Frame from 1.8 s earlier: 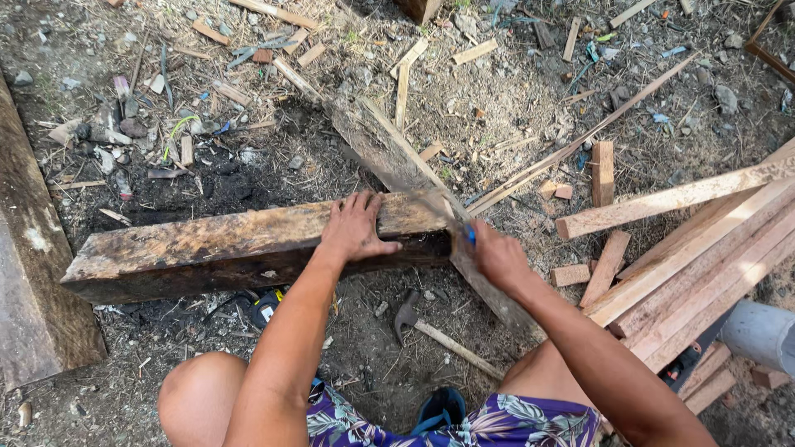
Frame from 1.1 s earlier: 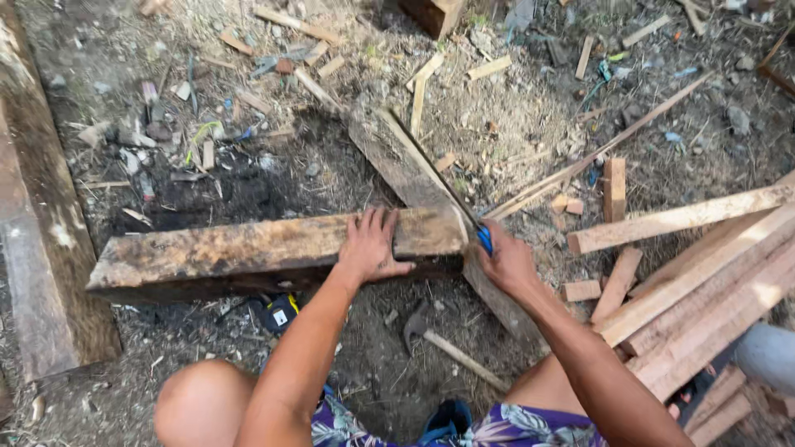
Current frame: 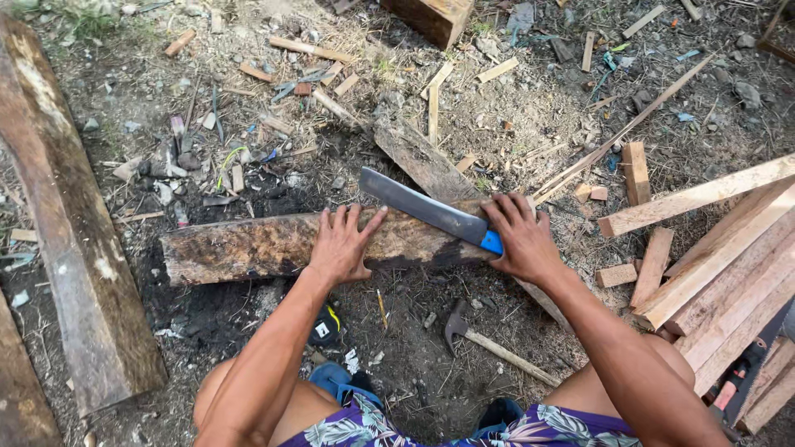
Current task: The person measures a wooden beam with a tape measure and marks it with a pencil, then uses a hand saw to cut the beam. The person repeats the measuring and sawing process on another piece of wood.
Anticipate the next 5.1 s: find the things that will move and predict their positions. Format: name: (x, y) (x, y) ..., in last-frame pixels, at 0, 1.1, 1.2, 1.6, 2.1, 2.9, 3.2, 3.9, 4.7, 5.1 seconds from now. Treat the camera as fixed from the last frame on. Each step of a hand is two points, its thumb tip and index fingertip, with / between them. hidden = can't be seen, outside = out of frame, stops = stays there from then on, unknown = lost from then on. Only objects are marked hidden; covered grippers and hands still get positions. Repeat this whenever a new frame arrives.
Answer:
dark weathered wooden beam: (338, 241) (336, 222) (332, 225) (338, 224) (341, 223) (340, 220) (341, 220) (342, 225) stops
machete with blue handle: (441, 215) (513, 181) (493, 233) (449, 217) (476, 216) (446, 199) (522, 166) (503, 197) (486, 229) (488, 260)
left hand: (368, 278)/(383, 210) (454, 234)/(449, 183) (459, 225)/(451, 175) (460, 236)/(455, 177) (464, 230)/(457, 176) (463, 236)/(457, 179) (460, 236)/(458, 176) (459, 240)/(457, 179) (461, 244)/(460, 181) (464, 246)/(458, 185)
right hand: (496, 265)/(486, 204) (558, 249)/(576, 223) (553, 251)/(569, 234) (538, 243)/(539, 226) (558, 245)/(562, 234) (540, 232)/(543, 216) (559, 215)/(569, 209) (543, 225)/(551, 228) (538, 229)/(544, 221) (538, 235)/(546, 229)

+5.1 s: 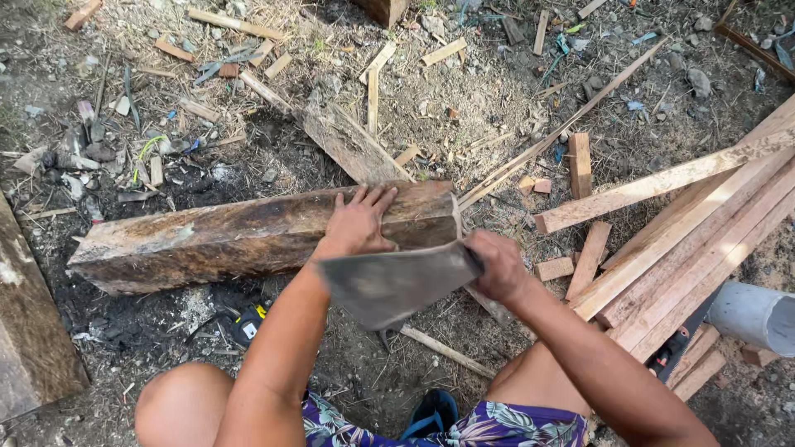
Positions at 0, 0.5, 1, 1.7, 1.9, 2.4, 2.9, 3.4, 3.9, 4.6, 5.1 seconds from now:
dark weathered wooden beam: (263, 238) (264, 238) (266, 245) (265, 249) (263, 249) (266, 248) (267, 250) (272, 256) (269, 248) (260, 254) (267, 257)
machete with blue handle: (407, 278) (443, 186) (449, 196) (428, 177) (424, 209) (426, 183) (437, 187) (448, 199) (446, 195) (457, 161) (448, 179)
left hand: (396, 256)/(391, 190) (394, 257)/(392, 192) (394, 257)/(390, 192) (397, 269)/(385, 199) (395, 273)/(384, 202) (400, 273)/(387, 204) (400, 275)/(388, 206) (400, 276)/(388, 208) (402, 275)/(390, 207) (403, 278)/(387, 209) (310, 253)/(322, 216)
right hand: (458, 253)/(466, 246) (482, 235)/(490, 224) (487, 230)/(493, 219) (474, 239)/(483, 232) (463, 234)/(471, 225) (474, 229)/(482, 226) (474, 233)/(490, 229) (479, 233)/(488, 229) (480, 227)/(491, 224) (454, 224)/(463, 220) (438, 246)/(461, 232)

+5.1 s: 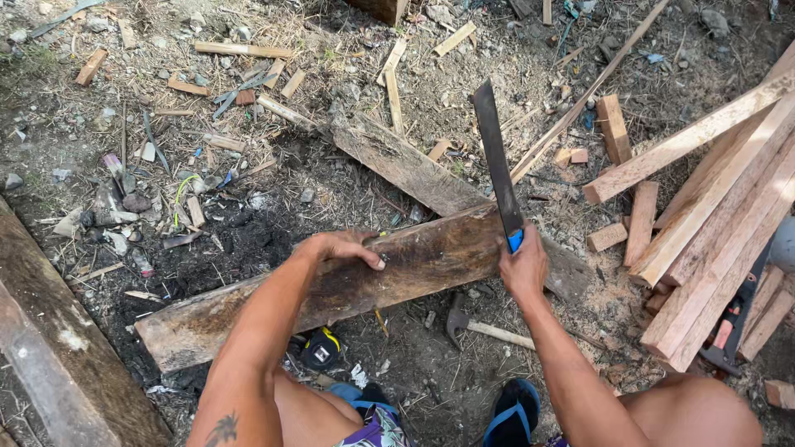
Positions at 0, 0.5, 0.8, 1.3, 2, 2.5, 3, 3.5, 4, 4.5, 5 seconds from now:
dark weathered wooden beam: (333, 283) (326, 299) (334, 300) (325, 291) (325, 292) (331, 297) (328, 295) (331, 300) (335, 284) (351, 246) (357, 236)
machete with blue handle: (499, 174) (519, 168) (528, 199) (480, 197) (452, 178) (453, 193) (463, 241) (484, 191) (532, 185) (549, 220) (549, 220)
black and yellow tape measure: (322, 350) (322, 350) (322, 350) (322, 350) (322, 350) (322, 350) (322, 350) (322, 350) (322, 350) (330, 357) (340, 364)
left hand: (377, 272)/(374, 233) (441, 286)/(417, 213) (472, 277)/(443, 207) (467, 237)/(424, 197) (466, 250)/(426, 201) (472, 257)/(430, 208) (472, 261)/(429, 213) (473, 264)/(428, 215) (473, 248)/(433, 202) (425, 255)/(420, 219) (331, 376)/(360, 345)
right hand: (501, 242)/(522, 225) (512, 232)/(522, 219) (563, 238)/(568, 219) (547, 215)/(548, 208) (537, 235)/(542, 221) (552, 236)/(556, 219) (542, 232)/(544, 217) (540, 217)/(543, 207) (547, 237)/(561, 220) (485, 262)/(482, 249) (398, 323)/(388, 322)

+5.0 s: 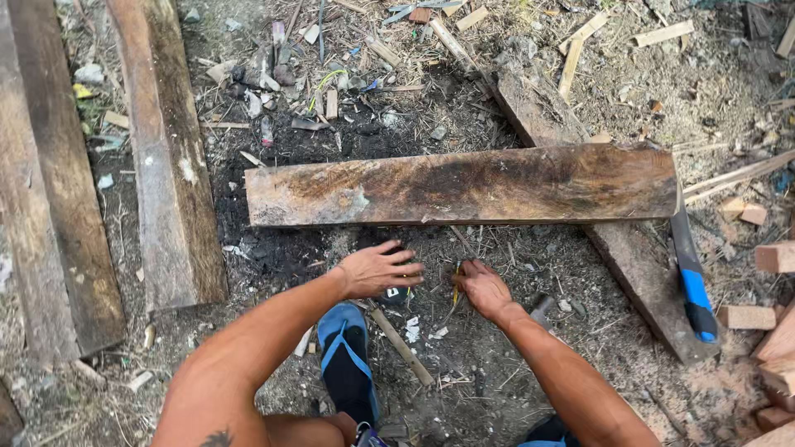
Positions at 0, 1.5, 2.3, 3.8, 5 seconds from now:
dark weathered wooden beam: (462, 186) (424, 204) (463, 214) (465, 199) (460, 206)
black and yellow tape measure: (393, 291) (353, 279) (412, 281) (451, 222) (447, 205)
yellow pencil: (456, 286) (474, 255) hidden (571, 213) (515, 219)
left hand: (385, 293)/(423, 280) (391, 224)/(409, 161) (412, 281)/(415, 259) (476, 194)/(457, 182) (474, 183)/(459, 166)
right hand: (460, 285)/(451, 280) (489, 239)/(475, 241) (401, 307)/(430, 256) (540, 227)/(553, 192) (507, 217)/(513, 215)

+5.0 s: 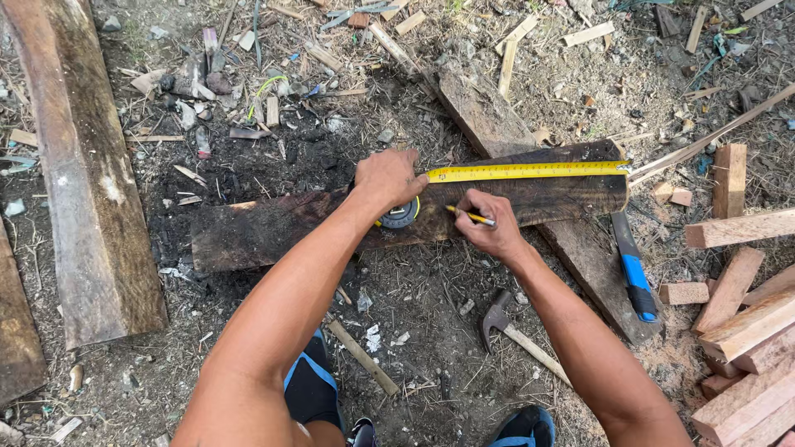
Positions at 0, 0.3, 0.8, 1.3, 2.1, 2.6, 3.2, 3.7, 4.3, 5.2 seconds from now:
black and yellow tape measure: (399, 210) (353, 225) (251, 247) (409, 228) (295, 245) (296, 244) (185, 265) (203, 264) (202, 266) (191, 233)
yellow pencil: (471, 216) (464, 221) (398, 250) hidden hidden (358, 217) (333, 209) (236, 249) (239, 247) (245, 238)
left hand: (425, 184)/(408, 168) (377, 198)/(366, 184) (289, 220)/(279, 217) (444, 209)/(430, 203) (329, 216)/(307, 205) (317, 215)/(302, 204) (200, 240)/(181, 232) (205, 238)/(200, 229) (208, 236)/(205, 224) (212, 210)/(205, 203)
right hand: (463, 216)/(468, 214) (451, 217)/(457, 217) (383, 224)/(373, 222) (642, 171)/(650, 167) (638, 167)/(646, 174) (357, 206)/(345, 209) (322, 204)/(321, 199) (228, 249)/(229, 243) (232, 245)/(234, 244) (238, 239)/(243, 239)

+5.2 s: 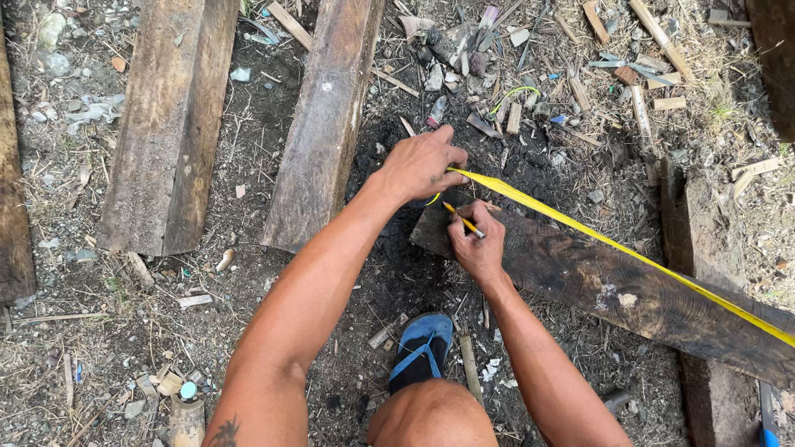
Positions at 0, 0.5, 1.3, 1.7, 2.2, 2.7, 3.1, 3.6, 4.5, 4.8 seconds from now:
dark weathered wooden beam: (619, 286) (619, 286) (619, 286) (619, 286) (619, 286) (619, 286) (619, 286) (622, 282) (679, 195) (536, 23)
black and yellow tape measure: (422, 189) (394, 196) (412, 243) (523, 349) (612, 343) stops
yellow pencil: (463, 220) (457, 235) (507, 268) outside outside (779, 325) (773, 323) (588, 385) (557, 388) (557, 388)
left hand: (463, 183)/(453, 170) (437, 187)/(429, 175) (452, 217)/(446, 205) (565, 373)/(554, 345) (604, 376)/(603, 361) (584, 312)/(614, 281) (564, 306)/(594, 270) (566, 306)/(611, 260) (479, 284)/(499, 201) (488, 153)/(432, 93)
right hand: (456, 216)/(461, 219) (451, 232)/(455, 230) (487, 257)/(486, 253) (747, 344)/(747, 341) (773, 338)/(774, 336) (685, 296)/(685, 295) (685, 293)/(685, 293) (554, 366)/(553, 373) (619, 237)/(596, 231) (565, 83)/(583, 72)

